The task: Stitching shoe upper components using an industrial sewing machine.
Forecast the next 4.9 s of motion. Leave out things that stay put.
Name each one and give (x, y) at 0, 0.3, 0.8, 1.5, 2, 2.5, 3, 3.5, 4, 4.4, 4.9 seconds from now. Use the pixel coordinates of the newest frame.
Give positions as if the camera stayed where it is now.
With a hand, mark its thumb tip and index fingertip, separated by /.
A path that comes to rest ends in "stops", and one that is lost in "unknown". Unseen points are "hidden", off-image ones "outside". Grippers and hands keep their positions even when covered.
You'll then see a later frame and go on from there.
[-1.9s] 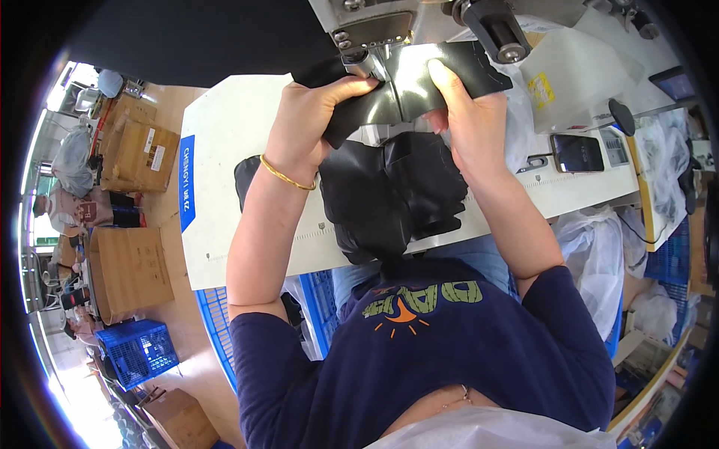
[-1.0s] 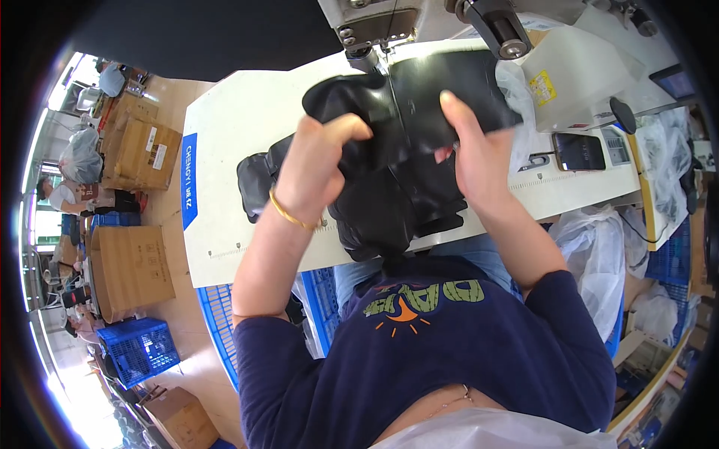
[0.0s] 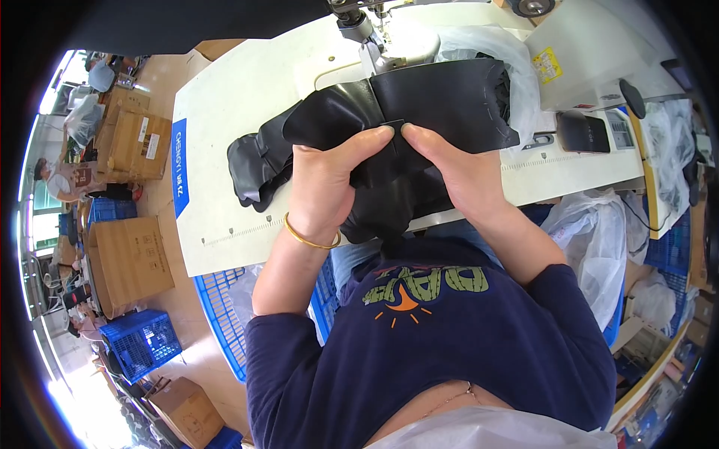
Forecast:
black leather shoe upper: (386, 123) (385, 124) (375, 108) (383, 52) (382, 54) (382, 53) (381, 47) (374, 55) (258, 150) stops
black leather shoe upper: (393, 202) (393, 202) (393, 202) (393, 202) (393, 202) (393, 202) (393, 202) (393, 202) (373, 169) (376, 159) (391, 155)
small black strap: (394, 125) (395, 126) (383, 105) (376, 51) (378, 51) (378, 50) hidden hidden hidden hidden hidden
left hand: (382, 132)/(375, 108) (373, 125)/(364, 104) (374, 110)/(364, 89) (364, 48)/(360, 39) (365, 49)/(361, 40) (365, 49)/(361, 38) (356, 49)/(358, 41) (312, 55)/(315, 45) (232, 156)/(204, 151) (358, 169)/(350, 148) (373, 171)/(340, 148)
right hand: (413, 134)/(414, 104) (412, 131)/(414, 112) (452, 91)/(432, 97) (446, 44)/(426, 56) (446, 44)/(426, 51) (447, 44)/(427, 56) (443, 43)/(428, 61) (458, 48)/(447, 35) (414, 207)/(383, 159) (394, 199)/(374, 150) (480, 88)/(484, 83)

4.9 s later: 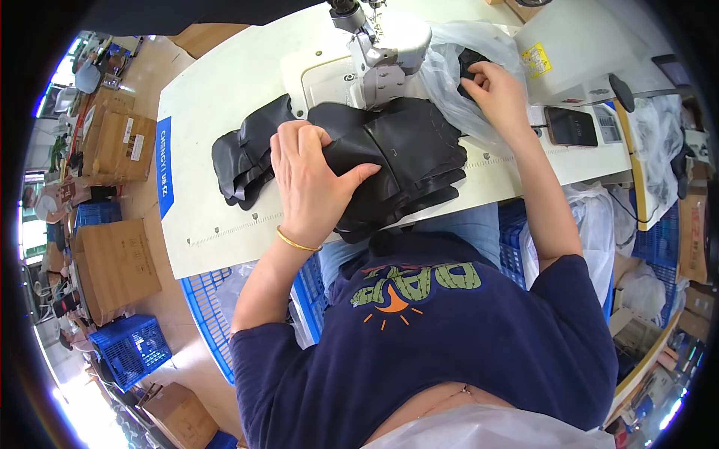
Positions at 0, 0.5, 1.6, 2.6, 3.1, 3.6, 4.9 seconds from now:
black leather shoe upper: (381, 148) (369, 140) (374, 140) (399, 146) (398, 140) (381, 71) (383, 46)
small black strap: hidden (438, 93) (369, 142) (396, 151) (393, 145) (373, 70) hidden
left hand: (361, 165)/(327, 142) (320, 120)/(306, 105) (363, 148)/(356, 135) (380, 148)/(373, 129) (378, 153)/(370, 127) (358, 73)/(354, 58) (350, 38)/(352, 32)
right hand: (468, 83)/(473, 78) (451, 87)/(448, 87) (407, 174)/(418, 189) (407, 158)/(408, 140) (426, 143)/(423, 131) (438, 55)/(421, 67) (428, 30)/(417, 40)

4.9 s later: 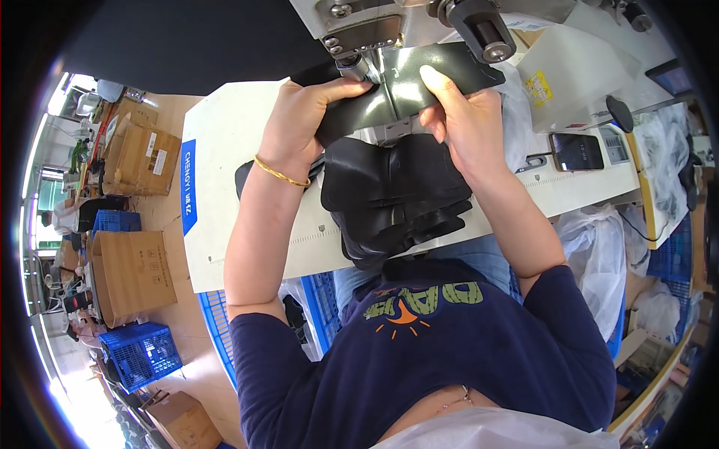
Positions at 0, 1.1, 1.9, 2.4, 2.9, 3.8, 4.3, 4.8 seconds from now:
black leather shoe upper: (388, 90) (391, 160) (388, 169) (388, 171) (387, 168) (369, 150) (374, 99) (374, 92)
small black strap: hidden (384, 158) (394, 171) (393, 171) (394, 168) (377, 151) (377, 87) hidden
left hand: (358, 82)/(360, 75) (374, 168)/(378, 146) (384, 176)/(375, 152) (381, 174)/(377, 156) (381, 174)/(374, 155) (369, 153)/(364, 138) (364, 89)/(364, 82) (363, 81)/(363, 75)
right hand: (428, 73)/(418, 82) (413, 162)/(411, 150) (413, 167)/(410, 153) (404, 173)/(403, 160) (402, 173)/(401, 163) (423, 152)/(411, 153) (436, 88)/(419, 95) (433, 82)/(415, 88)

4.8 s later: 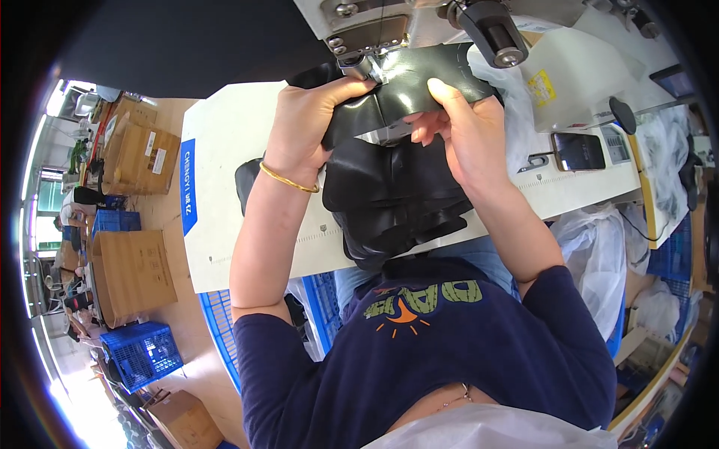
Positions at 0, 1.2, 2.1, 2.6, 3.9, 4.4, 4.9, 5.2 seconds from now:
black leather shoe upper: (377, 92) (380, 97) (266, 163) (272, 178) stops
black leather shoe upper: (391, 174) (391, 174) (391, 174) (391, 174) (400, 177) stops
small black strap: hidden hidden hidden hidden (410, 178) (391, 203) (388, 280) (375, 262)
left hand: (366, 81)/(365, 75) (359, 81)/(361, 76) (241, 157)/(233, 151) (377, 170)/(343, 146) (347, 143)/(335, 150) (359, 167)/(338, 145) (354, 157)/(357, 148) (356, 150)/(350, 148)
right hand: (437, 83)/(418, 88) (431, 80)/(417, 96) (483, 90)/(479, 89) (483, 106)/(485, 101) (420, 166)/(410, 164) (399, 201)/(393, 198) (399, 277)/(403, 271) (385, 267)/(386, 257)

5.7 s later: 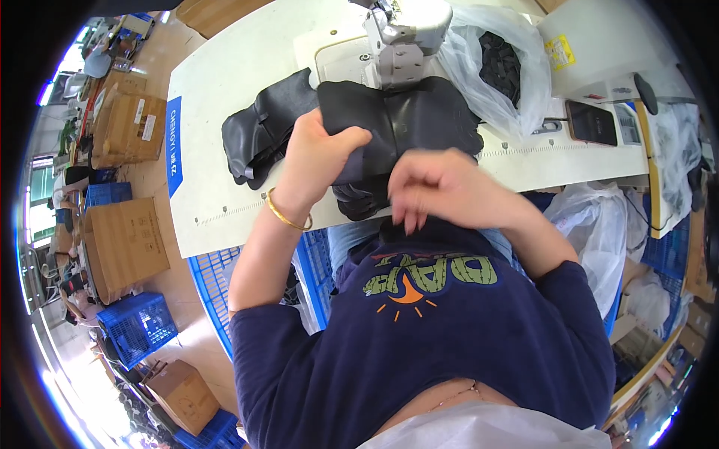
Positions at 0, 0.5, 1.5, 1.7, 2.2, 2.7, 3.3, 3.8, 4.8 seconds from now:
black leather shoe upper: (391, 129) (398, 133) (414, 129) (416, 128) (416, 127) (411, 119) (395, 59) (401, 29) (401, 30)
small black strap: (391, 202) (397, 137) (411, 134) (415, 132) (416, 130) (411, 124) (388, 56) (388, 18) hidden
left hand: (373, 131)/(370, 127) (385, 136)/(385, 132) (398, 135)/(387, 119) (401, 135)/(390, 116) (396, 132)/(392, 113) (395, 129)/(387, 106) (373, 57)/(369, 39) (372, 18)/(369, 9) (370, 18)/(371, 7)
right hand: (399, 193)/(401, 197) (400, 135)/(409, 141) (426, 137)/(431, 111) (426, 135)/(430, 109) (428, 133)/(432, 104) (439, 122)/(440, 98) (474, 53)/(445, 58) (467, 13)/(440, 30) (461, 16)/(442, 24)

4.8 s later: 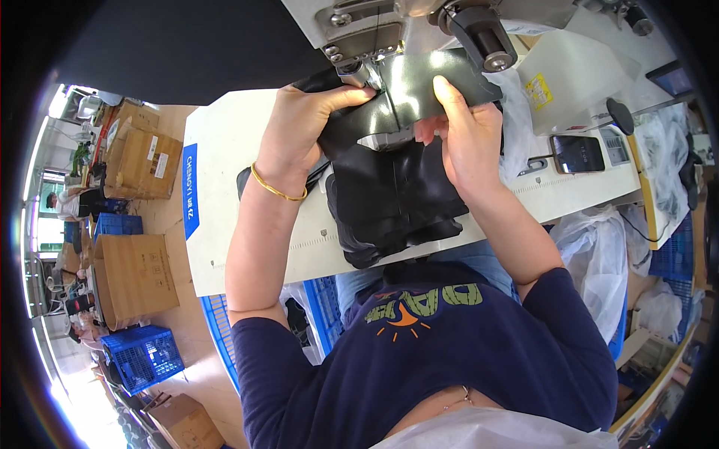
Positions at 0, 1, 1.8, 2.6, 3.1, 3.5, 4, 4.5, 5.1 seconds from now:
black leather shoe upper: (391, 99) (389, 117) (386, 174) (384, 170) (372, 112) (373, 100) stops
small black strap: hidden hidden (395, 174) (393, 171) (377, 104) (377, 90) hidden hidden hidden
left hand: (364, 92)/(364, 81) (353, 123)/(360, 108) (384, 180)/(377, 154) (380, 176)/(376, 151) (362, 107)/(362, 96) (362, 87)/(364, 80) (361, 88)/(362, 81) (363, 89)/(363, 84) (351, 87)/(356, 83)
right hand: (439, 82)/(424, 91) (440, 101)/(428, 104) (411, 173)/(410, 162) (403, 176)/(404, 161) (444, 98)/(428, 94) (442, 86)/(429, 82) (441, 87)/(428, 84) (440, 85)/(427, 84) (434, 86)/(418, 94)

